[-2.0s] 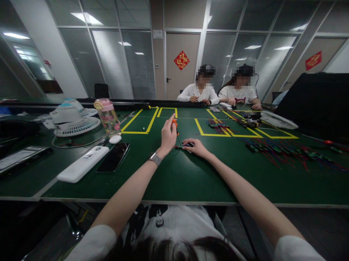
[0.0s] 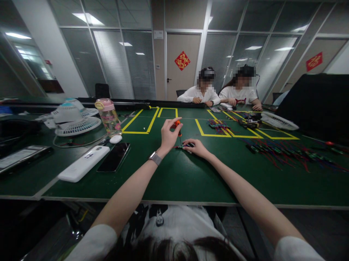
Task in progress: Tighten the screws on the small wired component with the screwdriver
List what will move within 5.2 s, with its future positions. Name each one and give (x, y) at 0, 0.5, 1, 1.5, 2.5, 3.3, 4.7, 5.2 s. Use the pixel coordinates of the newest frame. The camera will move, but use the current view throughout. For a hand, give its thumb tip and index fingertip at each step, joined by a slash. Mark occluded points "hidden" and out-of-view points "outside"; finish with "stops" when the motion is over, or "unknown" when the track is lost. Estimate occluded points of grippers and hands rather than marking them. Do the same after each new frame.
orange-handled screwdriver: (179, 132) (179, 132) (178, 131) (179, 131) (177, 131) (170, 123) (171, 144) (177, 142)
left hand: (181, 124)/(181, 119) (181, 124)/(181, 119) (177, 123)/(180, 116) (177, 123)/(181, 115) (179, 124)/(179, 118) (170, 121)/(170, 112) (182, 149)/(181, 147) (180, 148)/(179, 149)

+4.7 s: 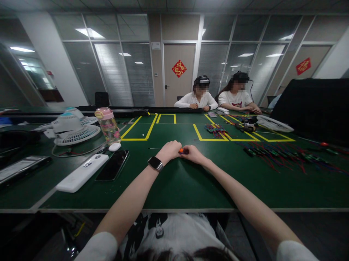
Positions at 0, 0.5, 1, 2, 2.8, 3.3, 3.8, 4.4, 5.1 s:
small black wired component: (185, 152) (183, 153) (183, 155) (186, 153) (182, 155) (183, 154) (183, 154) (212, 149) (240, 149)
left hand: (180, 155)/(179, 153) (178, 154)/(178, 154) (181, 159)/(180, 156) (179, 148)/(178, 148) (178, 151)/(177, 151) (178, 153)/(177, 151) (180, 150)/(178, 151) stops
right hand: (181, 156)/(181, 155) (183, 159)/(182, 158) (184, 160)/(182, 156) (186, 162)/(182, 141) (184, 159)/(183, 156) (180, 158)/(178, 153) (181, 157)/(179, 155) (212, 151)/(212, 151) (239, 151)/(241, 152)

